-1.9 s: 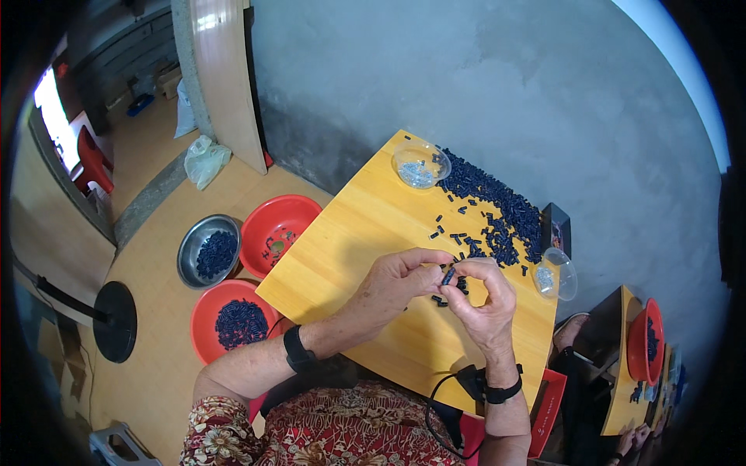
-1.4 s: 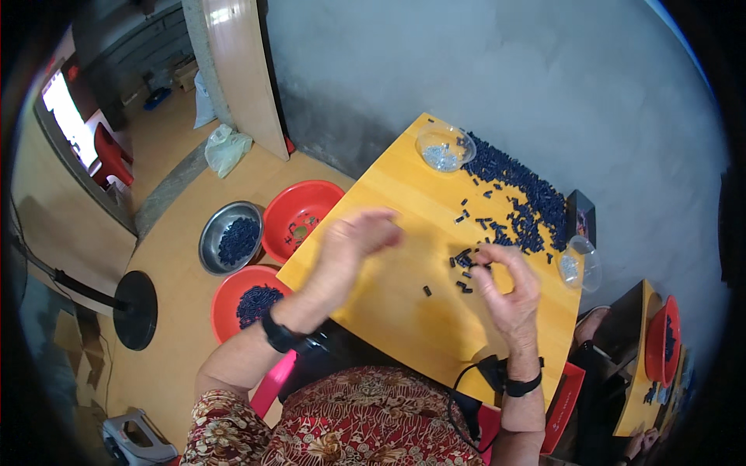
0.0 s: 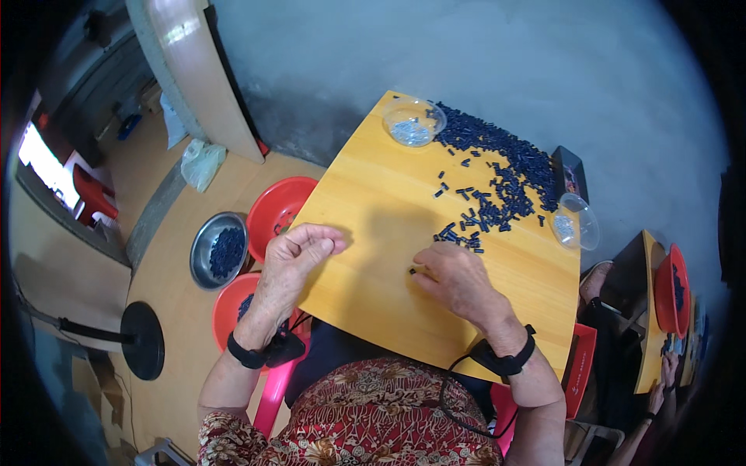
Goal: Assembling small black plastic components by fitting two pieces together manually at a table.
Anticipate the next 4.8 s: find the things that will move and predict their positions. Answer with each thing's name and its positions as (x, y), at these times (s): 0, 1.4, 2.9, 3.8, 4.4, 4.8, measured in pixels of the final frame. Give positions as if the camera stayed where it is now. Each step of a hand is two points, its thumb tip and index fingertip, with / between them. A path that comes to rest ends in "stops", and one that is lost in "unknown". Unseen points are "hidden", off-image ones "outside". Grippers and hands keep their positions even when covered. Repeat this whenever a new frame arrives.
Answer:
small black plastic sleeve: (413, 271) (448, 260) hidden (420, 247) (416, 243) (423, 253)
left hand: (331, 242)/(339, 235) (434, 259)/(446, 261) (432, 267)/(439, 264) (418, 255)/(420, 253) (415, 251)/(417, 249) (423, 259)/(423, 257)
right hand: (422, 273)/(425, 266) (457, 265)/(462, 259) (438, 275)/(441, 262) (518, 233)/(519, 233) (491, 241)/(492, 238) (485, 243)/(486, 241)

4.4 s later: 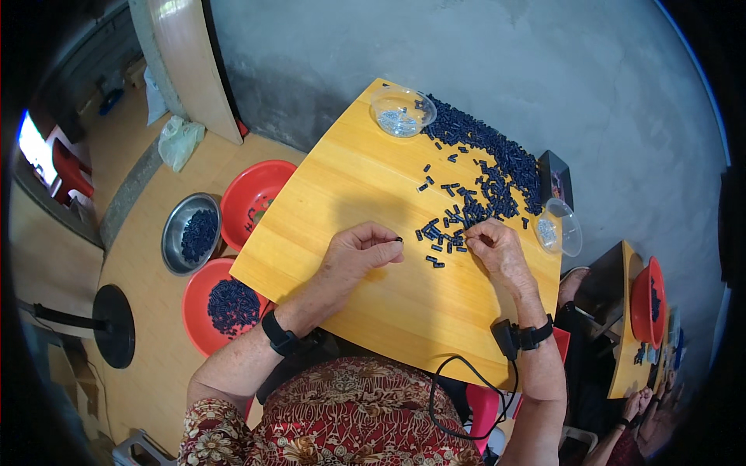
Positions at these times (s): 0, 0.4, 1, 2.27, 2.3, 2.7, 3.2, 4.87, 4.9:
small black plastic sleeve: (399, 239) (405, 249) (408, 253) (423, 252) (423, 252) (429, 259) (435, 271) stops
left hand: (397, 246)/(398, 244) (404, 255)/(404, 252) (408, 259)/(407, 257) (421, 261)/(422, 256) (420, 260)/(422, 256) (424, 265)/(428, 261) (432, 280)/(432, 272) stops
right hand: (472, 240)/(473, 236) (466, 241)/(467, 239) (466, 242)/(469, 238) (443, 274)/(448, 256) (446, 274)/(452, 258) (437, 282)/(443, 276) (452, 275)/(456, 271) (434, 285)/(445, 265) (434, 284)/(444, 264)

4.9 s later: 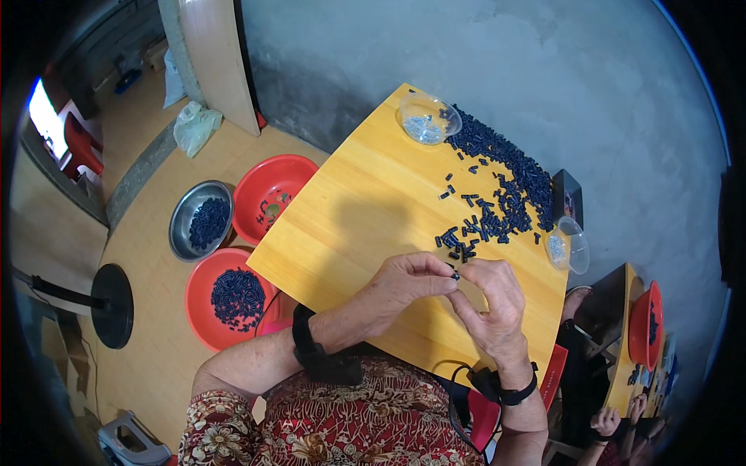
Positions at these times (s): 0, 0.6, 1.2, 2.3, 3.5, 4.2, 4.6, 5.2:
small black plastic sleeve: (456, 275) (455, 280) hidden (437, 276) (462, 258) (453, 270) stops
small black plastic insert: hidden hidden hidden hidden (473, 273) (460, 278) stops
left hand: (450, 284)/(452, 278) (449, 283)/(454, 282) (446, 288)/(451, 284) (433, 282)/(437, 279) (458, 266)/(460, 262) (449, 279)/(451, 268) stops
right hand: (452, 290)/(465, 271) (456, 292)/(464, 280) (454, 294)/(457, 284) (498, 246)/(500, 236) (484, 280)/(484, 274) (462, 286)/(467, 275) (459, 285)/(464, 279) (459, 285)/(463, 282)

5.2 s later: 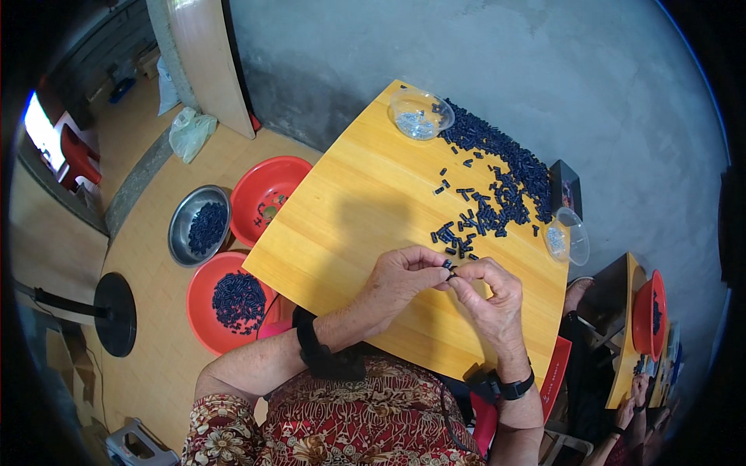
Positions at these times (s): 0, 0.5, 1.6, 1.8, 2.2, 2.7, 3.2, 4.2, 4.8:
small black plastic sleeve: (448, 264) (450, 269) (456, 275) (459, 280) (459, 282) (460, 282) (460, 281) (459, 279) (522, 278)
small black plastic insert: (452, 274) (451, 276) (474, 278) (470, 278) (468, 279) (468, 280) (471, 279) (466, 279) (530, 276)
left hand: (444, 272)/(446, 265) (444, 270)/(445, 265) (453, 286)/(455, 279) stops
right hand: (455, 281)/(460, 278) (456, 282)/(458, 277) (478, 283)/(481, 277) (476, 284)/(481, 279) (474, 284)/(479, 279) (475, 285)/(478, 280) (477, 284)/(481, 278) (475, 283)/(478, 278) (531, 284)/(539, 277)

